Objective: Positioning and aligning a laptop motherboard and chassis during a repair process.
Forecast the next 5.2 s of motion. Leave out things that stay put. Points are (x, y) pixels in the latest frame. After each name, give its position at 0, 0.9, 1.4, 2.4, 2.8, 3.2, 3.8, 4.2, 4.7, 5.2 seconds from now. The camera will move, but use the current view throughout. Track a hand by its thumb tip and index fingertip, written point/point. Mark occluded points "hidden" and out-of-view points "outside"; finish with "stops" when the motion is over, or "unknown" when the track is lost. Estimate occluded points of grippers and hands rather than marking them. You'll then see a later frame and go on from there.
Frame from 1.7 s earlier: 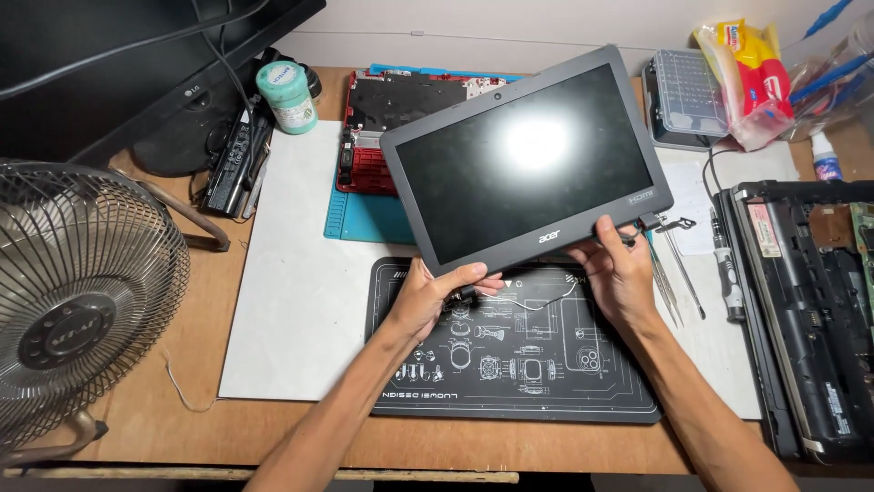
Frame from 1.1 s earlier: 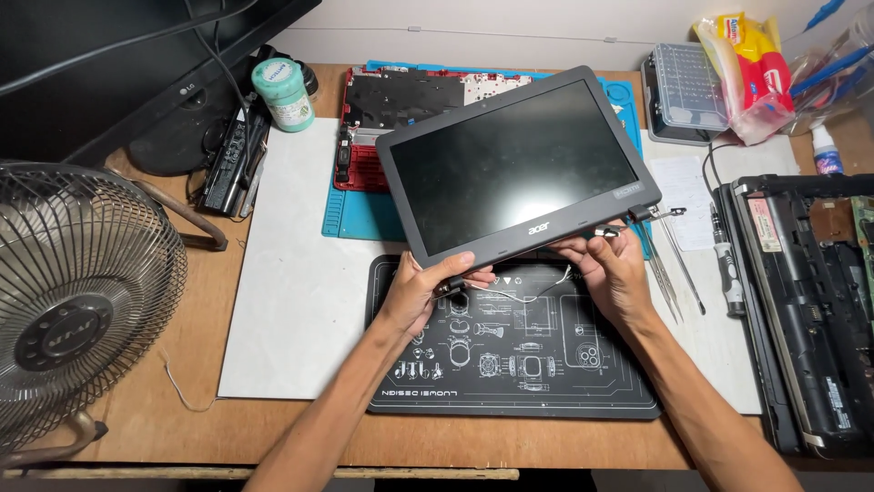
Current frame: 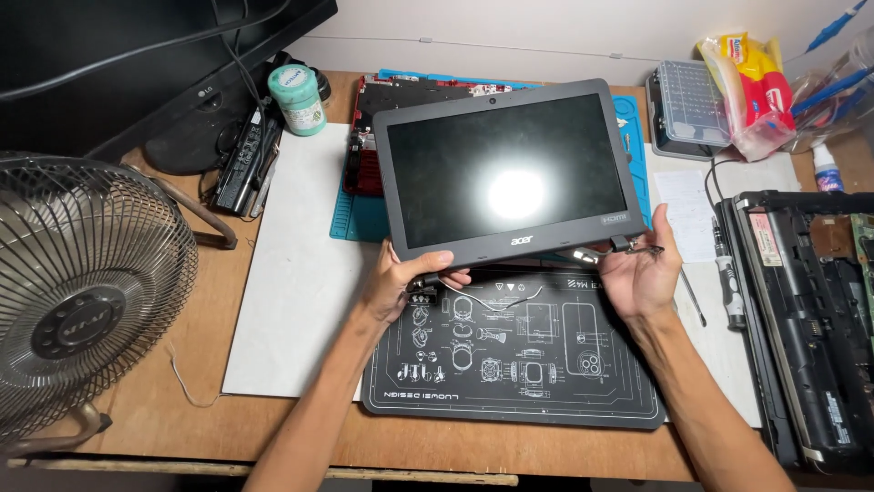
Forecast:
Acer laptop screen assembly: (508, 175) (485, 159) (474, 169) (470, 162) (451, 152) (467, 155) (486, 165) (481, 159) (480, 167) (471, 168)
left hand: (449, 259)/(454, 255) (461, 260)/(459, 228) (461, 264)/(465, 256) (462, 260)/(461, 248) (449, 254)/(448, 240) (462, 254)/(463, 243) (477, 260)/(478, 247) (479, 261)/(479, 248) (502, 284)/(499, 264) (499, 275)/(497, 260)
right hand: (671, 207)/(627, 208) (581, 250)/(574, 215) (578, 237)/(566, 225) (560, 256)/(561, 246) (543, 267)/(537, 252) (540, 271)/(535, 253) (529, 292)/(528, 271) (528, 282)/(529, 267) (521, 281)/(525, 268) (534, 283)/(537, 272)

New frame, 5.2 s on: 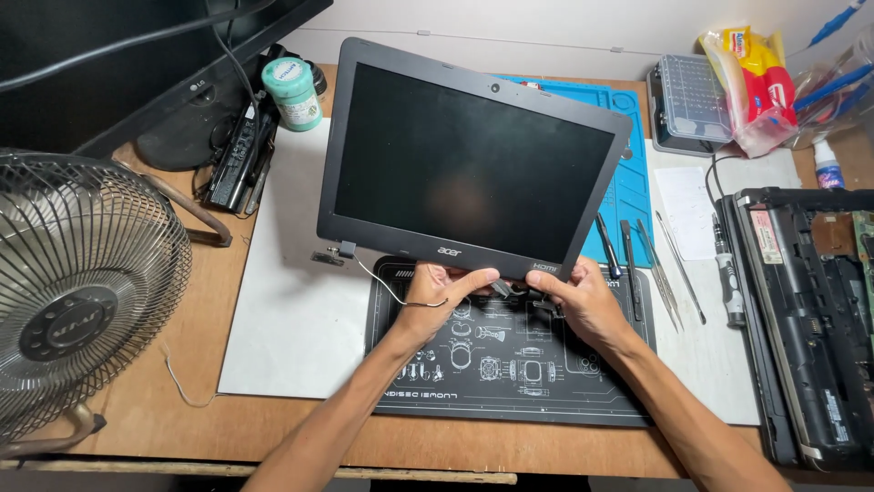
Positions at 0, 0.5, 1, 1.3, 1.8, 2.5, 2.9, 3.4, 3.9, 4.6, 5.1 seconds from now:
Acer laptop screen assembly: (470, 164) (492, 150) (492, 149) (499, 186) (508, 256) (522, 284) (517, 231) (518, 205) (497, 230) (497, 284) (501, 284)
left hand: (498, 274)/(496, 258) (451, 247)/(456, 243) (416, 227)/(425, 228) (421, 226)/(425, 232) (411, 216)/(418, 231) (436, 227)/(449, 249) (369, 206)/(426, 203) (396, 202)/(400, 189) (378, 208)/(373, 194) (414, 212)/(398, 181) (407, 219)/(391, 197)
right hand: (533, 281)/(536, 270) (542, 268)/(545, 263) (539, 262)/(538, 249) (587, 225)/(565, 219) (640, 215)/(559, 228) (587, 225)/(561, 243) (607, 230)/(585, 223) (579, 261)/(564, 235) (638, 219)/(603, 207) (627, 214)/(636, 202) (623, 214)/(631, 209)

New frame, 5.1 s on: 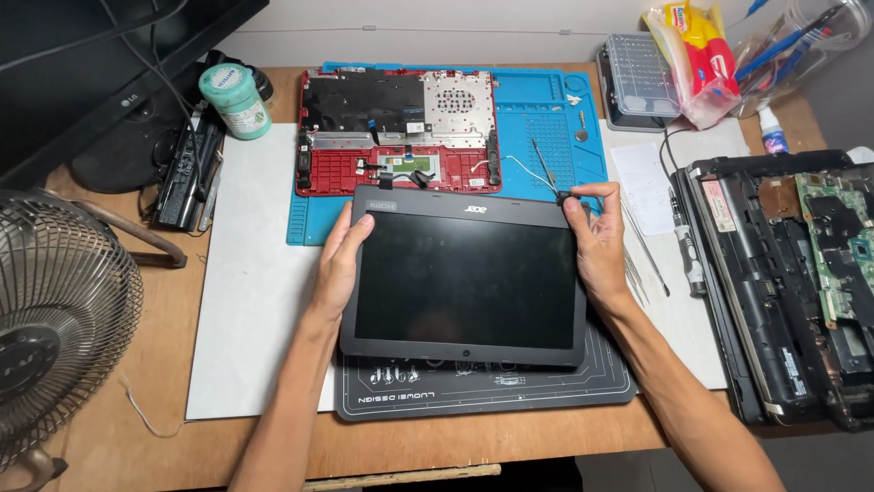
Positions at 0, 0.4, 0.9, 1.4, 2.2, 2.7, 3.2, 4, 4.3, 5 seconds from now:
Acer laptop screen assembly: (467, 277) (460, 295) (461, 307) (463, 310) (445, 257) (446, 285) (453, 299) (453, 311) (457, 305) (406, 265)
left hand: (365, 221)/(348, 200) (346, 210)/(341, 192) (355, 209)/(361, 208) (356, 209)/(360, 208) (318, 195)/(316, 191) (331, 211)/(328, 194) (337, 206)/(343, 192) (330, 203)/(346, 226) (353, 210)/(359, 234) (276, 180)/(279, 171)
right hand: (579, 196)/(587, 190) (559, 208)/(564, 199) (547, 213)/(552, 201) (545, 215)/(549, 204) (585, 198)/(545, 191) (582, 198)/(545, 196) (570, 198)/(537, 205) (569, 198)/(535, 215) (582, 201)/(549, 211) (557, 159)/(526, 163)

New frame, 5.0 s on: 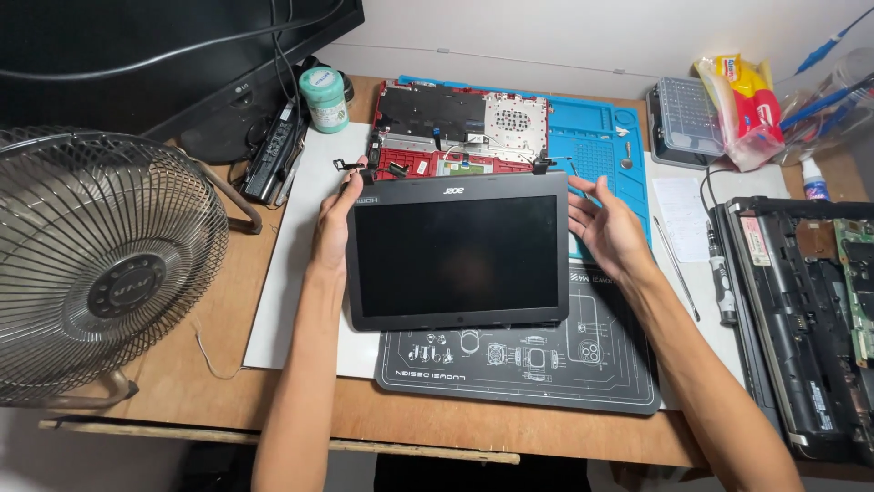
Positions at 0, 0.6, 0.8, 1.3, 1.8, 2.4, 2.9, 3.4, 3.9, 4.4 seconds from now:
Acer laptop screen assembly: (457, 253) (452, 255) (453, 255) (458, 260) (457, 260) (481, 309) hidden hidden hidden hidden
red laptop palmrest chassis: (460, 134) (460, 133) (461, 128) (546, 108) (602, 106) (515, 202) (493, 256) (495, 253) (493, 250) (479, 256)
left hand: (363, 162)/(361, 158) (362, 164)/(362, 176) (358, 159)/(364, 173) (354, 169)/(352, 186) (355, 163)/(353, 184) (388, 171)/(409, 178) (383, 223)/(388, 191) (379, 247)/(384, 225) (355, 204)/(365, 185) (346, 183)/(398, 182)
right hand: (604, 177)/(573, 180) (553, 164)/(548, 160) (544, 157)/(547, 150) (637, 159)/(637, 156) (685, 173)/(682, 173) (636, 265)/(625, 248) (618, 316)/(611, 297) (647, 307)/(623, 287) (652, 301)/(637, 279) (606, 318)/(607, 297)

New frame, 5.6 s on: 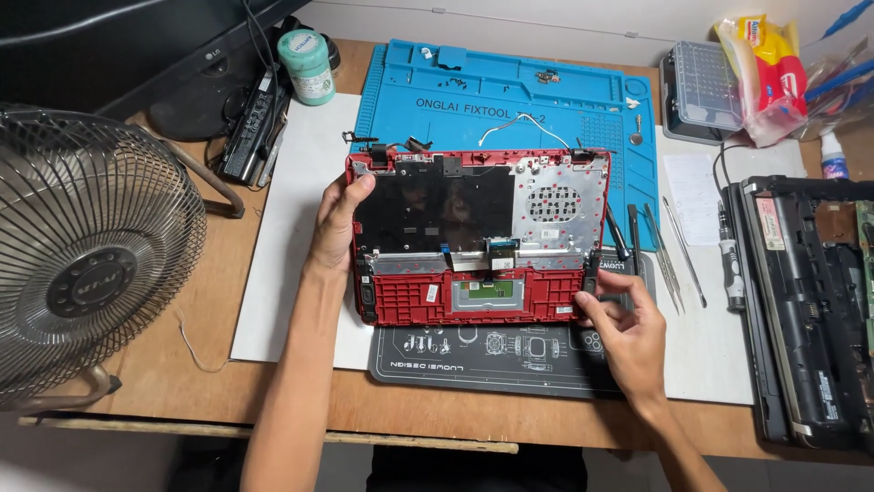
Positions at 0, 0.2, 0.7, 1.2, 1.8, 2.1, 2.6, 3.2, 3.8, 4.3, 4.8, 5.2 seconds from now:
Acer laptop screen assembly: hidden hidden hidden hidden (467, 299) (466, 288) (466, 264) (462, 254) (467, 252) (464, 266) hidden hidden
red laptop palmrest chassis: (479, 241) (479, 241) (479, 239) (484, 247) (510, 216) (517, 209) (525, 190) (515, 146) (495, 116) (499, 192) (483, 241) (476, 243)
left hand: (368, 178)/(379, 175) (374, 174)/(379, 172) (372, 171)/(377, 171) (343, 156)/(387, 138) (352, 187)/(362, 156) (352, 182)/(363, 155) (355, 174)/(367, 155) (353, 166)/(371, 147) (373, 178)/(378, 153) (369, 179)/(382, 160) (357, 196)/(373, 196) (339, 175)/(353, 173)
right hand: (582, 298)/(597, 278) (572, 295)/(592, 275) (579, 291)/(596, 274) (609, 279)/(603, 260) (700, 219)/(672, 228) (723, 197)/(682, 220) (767, 153)/(693, 159) (657, 140)/(708, 100) (527, 100)/(522, 58) (551, 206)/(511, 194) (517, 317)/(476, 308) (499, 325)/(463, 315)

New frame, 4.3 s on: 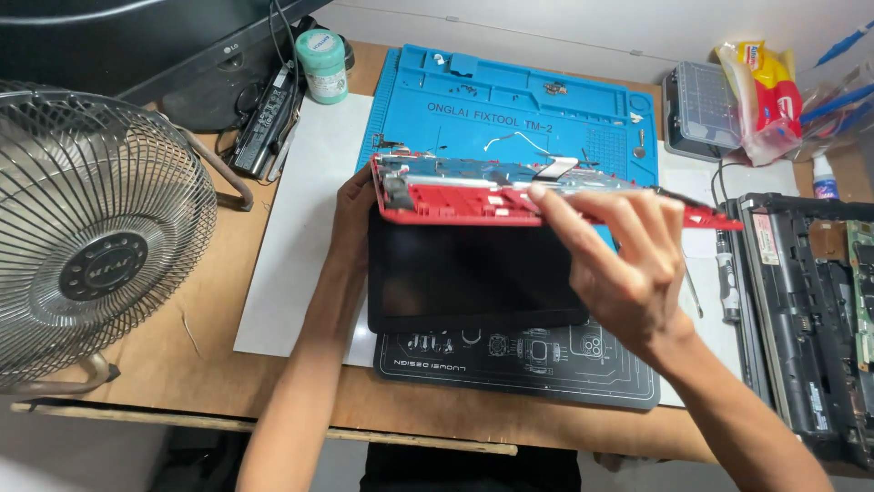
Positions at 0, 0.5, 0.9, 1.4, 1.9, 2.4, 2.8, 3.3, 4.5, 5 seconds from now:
Acer laptop screen assembly: (475, 267) hidden hidden hidden hidden hidden hidden hidden (479, 305) (483, 250)
red laptop palmrest chassis: (526, 191) (500, 241) (489, 243) (483, 244) (495, 245) (497, 247) (496, 245) (485, 244) (503, 225) (514, 147)
left hand: (386, 176)/(400, 158) (370, 194)/(385, 194) (351, 172)/(365, 170) (393, 176)/(395, 167) (404, 177)/(407, 154) (397, 185)/(401, 152) (399, 182)/(404, 149) (398, 177)/(407, 156) (369, 159)/(388, 177) (410, 189)/(407, 166)
right hand: (576, 207)/(537, 193) (530, 317)/(490, 306) (508, 326)/(474, 314) (498, 328)/(465, 313) (651, 200)/(660, 173) (620, 195)/(612, 175) (605, 209)/(646, 172) (555, 323)/(601, 276) (632, 286)/(618, 261) (668, 148)/(651, 133)

